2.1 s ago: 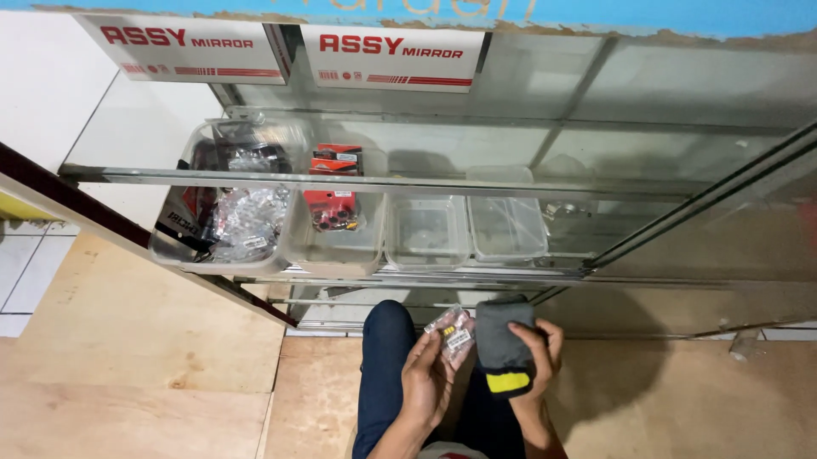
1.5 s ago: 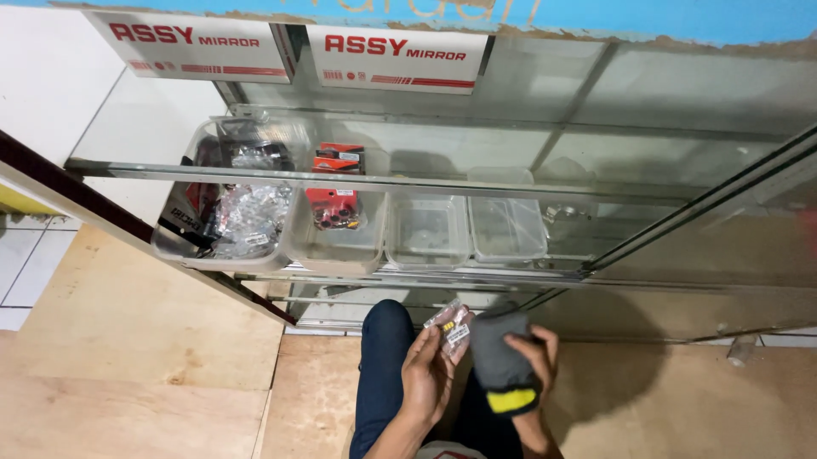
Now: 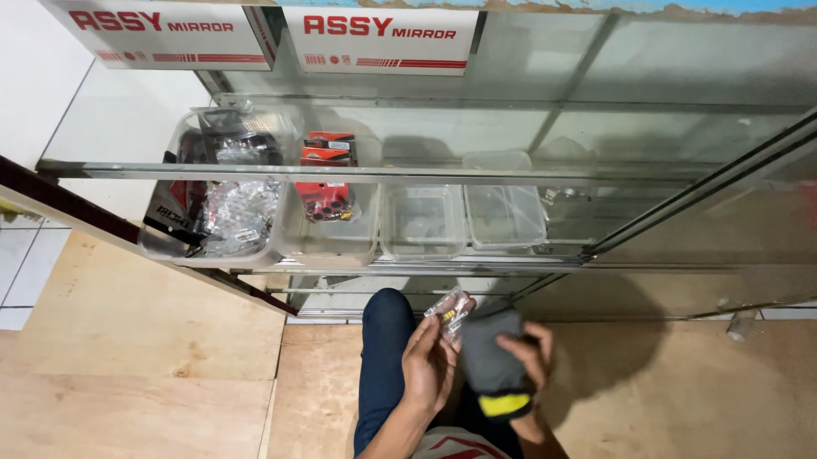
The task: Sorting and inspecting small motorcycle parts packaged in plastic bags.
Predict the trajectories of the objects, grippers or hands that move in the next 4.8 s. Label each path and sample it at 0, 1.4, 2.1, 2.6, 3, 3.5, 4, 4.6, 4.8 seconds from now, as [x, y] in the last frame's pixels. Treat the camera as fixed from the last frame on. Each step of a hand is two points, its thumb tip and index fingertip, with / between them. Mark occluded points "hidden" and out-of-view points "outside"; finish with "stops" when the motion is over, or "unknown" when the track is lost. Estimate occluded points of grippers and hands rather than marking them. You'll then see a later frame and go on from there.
gray and yellow cloth: [495, 363] [504, 328] [476, 345] [489, 340] [483, 359] [473, 362] stops
small clear bag with yellow part: [451, 312] [453, 326] [428, 320] [411, 315] hidden hidden hidden [410, 202] [410, 202]
left hand: [435, 319]/[454, 301] [427, 322]/[453, 304] [426, 326]/[453, 315] [411, 322]/[413, 298] [320, 256]/[321, 242] [408, 229]/[415, 205] [417, 227]/[437, 219] [303, 220]/[305, 212] [241, 221]/[222, 204]
right hand: [495, 351]/[513, 333] [499, 329]/[512, 307] [468, 351]/[474, 329] [479, 336]/[488, 320] [478, 359]/[477, 352] [477, 360]/[473, 346] [480, 357]/[472, 352] [476, 356]/[469, 347] [472, 359]/[469, 347]

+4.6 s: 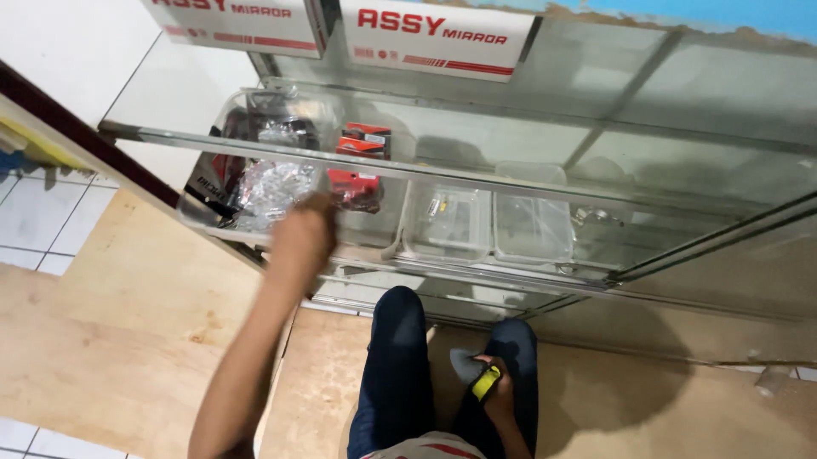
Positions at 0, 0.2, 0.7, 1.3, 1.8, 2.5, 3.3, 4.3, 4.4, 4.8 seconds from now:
gray and yellow cloth: [475, 372] [474, 372] [476, 373] [489, 359] [502, 336] [502, 370] [515, 349] [499, 382] [506, 363] [519, 351]
small clear bag with blue part: hidden hidden hidden [325, 282] [435, 337] [452, 329] [461, 341] [460, 324] [463, 332] [464, 335]
left hand: [327, 213]/[330, 205] [268, 208]/[252, 189] [230, 189]/[221, 192] [304, 289]/[317, 269] [415, 327]/[440, 322] [433, 326]/[453, 315] [443, 330]/[463, 327] [432, 322]/[467, 311] [440, 329]/[466, 316] [450, 333]/[470, 319]
right hand: [483, 368]/[476, 359] [478, 371]/[477, 359] [481, 370]/[478, 359] [480, 357]/[480, 340] [499, 338]/[511, 320] [493, 358]/[506, 343] [505, 346]/[522, 329] [496, 385]/[500, 356] [498, 377]/[510, 350] [516, 370]/[511, 357]

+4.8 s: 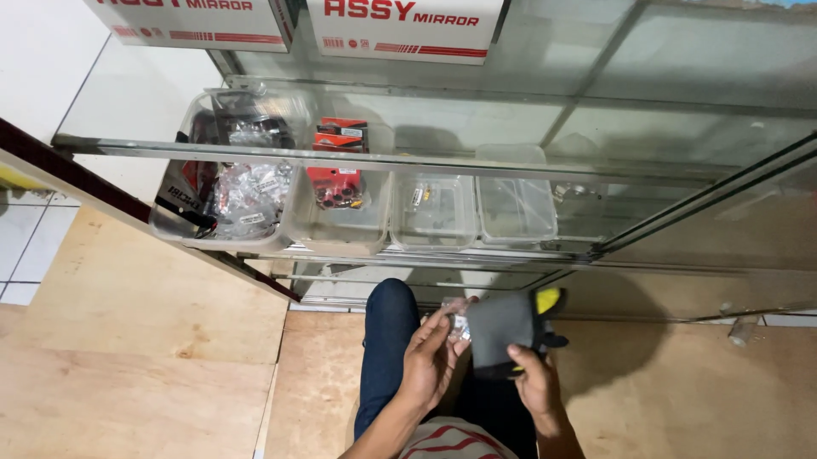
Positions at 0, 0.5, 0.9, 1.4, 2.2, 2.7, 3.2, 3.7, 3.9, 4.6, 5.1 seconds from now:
gray and yellow cloth: [511, 331] [510, 326] [510, 331] [514, 327] [525, 333] [516, 328] [505, 325] [495, 327] [486, 338] [507, 310] [516, 313]
right hand: [510, 350]/[504, 338] [509, 345]/[504, 332] [513, 350]/[503, 327] [517, 344]/[506, 324] [524, 354]/[514, 336] [517, 351]/[509, 338] [511, 343]/[511, 327] [500, 343]/[503, 329] [500, 351]/[503, 333] [515, 327]/[517, 320] [517, 331]/[520, 321]

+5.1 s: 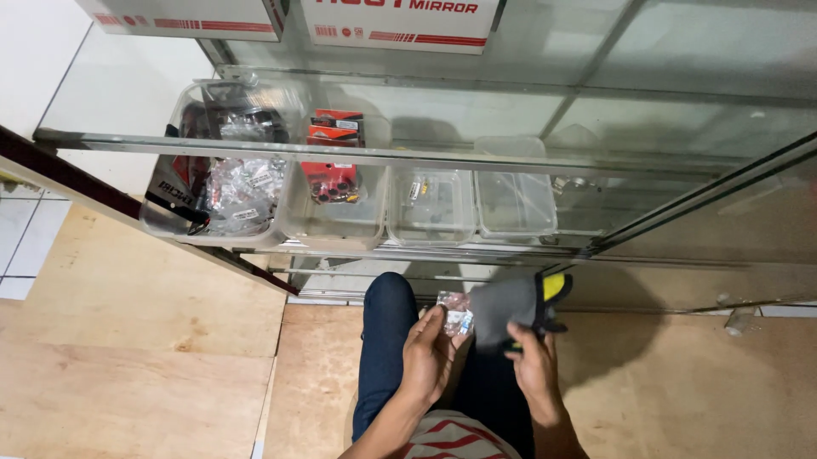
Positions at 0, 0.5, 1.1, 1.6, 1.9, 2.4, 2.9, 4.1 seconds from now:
gray and yellow cloth: [516, 310] [519, 322] [484, 342] [492, 333] [480, 339] [514, 341] [523, 343] [500, 325]
small clear bag with blue part: [456, 314] [458, 316] [456, 307] [457, 307] [455, 308] [455, 322] [480, 328] [447, 315]
left hand: [436, 309]/[453, 303] [439, 313]/[455, 309] [438, 312]/[457, 304] [439, 307]/[461, 297] [440, 305]/[458, 297] [453, 313]/[460, 311] [473, 333]/[474, 329] [432, 303]/[457, 283]
right hand: [517, 328]/[519, 318] [517, 337]/[515, 335] [494, 364]/[499, 342] [505, 355]/[502, 340] [496, 350]/[493, 333] [519, 361]/[498, 313] [513, 372]/[497, 338] [500, 347]/[507, 329]

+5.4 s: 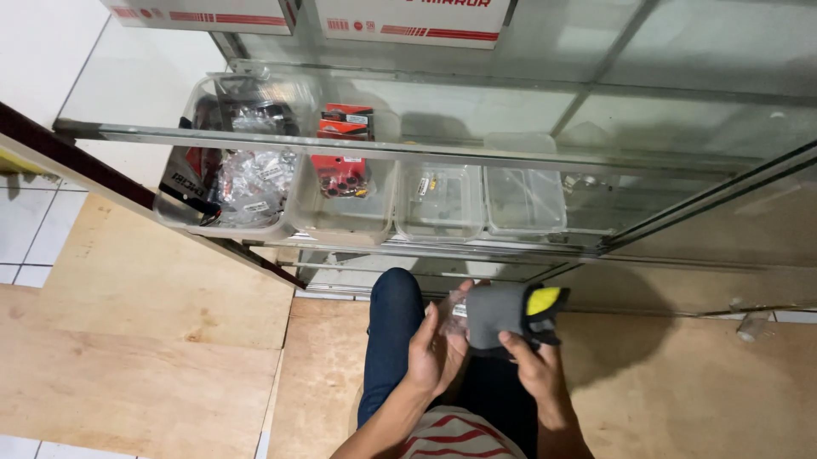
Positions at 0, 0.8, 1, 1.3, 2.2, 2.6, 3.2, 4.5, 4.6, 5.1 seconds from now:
gray and yellow cloth: [512, 317] [486, 334] [503, 314] [488, 337] [487, 333] [489, 343] [489, 350] [466, 310] [458, 317] [457, 328]
small clear bag with blue part: [457, 310] [454, 305] [453, 316] [456, 306] [469, 297] [461, 300] [462, 307] [442, 315] [437, 306] [426, 307]
left hand: [432, 304]/[470, 284] [422, 299]/[461, 277] [433, 307]/[471, 285] [424, 298]/[465, 279] [439, 302]/[475, 276] [461, 305]/[471, 276] [443, 299]/[469, 280] [435, 309]/[449, 301] [435, 308]/[447, 296] [420, 305]/[430, 291]
right hand: [504, 336]/[505, 321] [497, 351]/[497, 336] [501, 333]/[503, 318] [496, 356]/[493, 340] [493, 354]/[490, 346] [499, 357]/[496, 350] [492, 365]/[485, 356] [461, 320]/[470, 302] [451, 321]/[459, 303] [452, 331]/[467, 315]

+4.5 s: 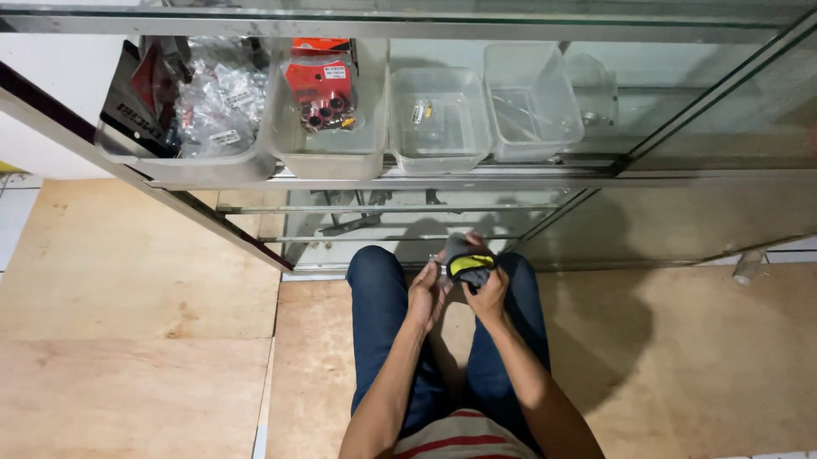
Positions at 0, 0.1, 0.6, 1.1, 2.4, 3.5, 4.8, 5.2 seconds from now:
gray and yellow cloth: [467, 260] [460, 265] [460, 277] [521, 292] [501, 296] [505, 300] [494, 307] [519, 284]
small clear bag with blue part: [440, 269] [434, 260] [423, 260] [441, 256] [454, 271] [444, 262] [443, 258] [448, 266]
left hand: [432, 264]/[447, 254] [432, 262]/[444, 250] [417, 258]/[427, 243] [423, 243]/[442, 229] [442, 265]/[457, 244] [428, 265]/[442, 242] [420, 260]/[438, 239] [425, 261]/[448, 245]
right hand: [462, 271]/[472, 251] [453, 270]/[462, 250] [454, 281]/[470, 262] [519, 279]/[518, 266] [497, 292]/[502, 276] [484, 322]/[485, 310] [489, 319]/[493, 302] [494, 298]/[504, 293]

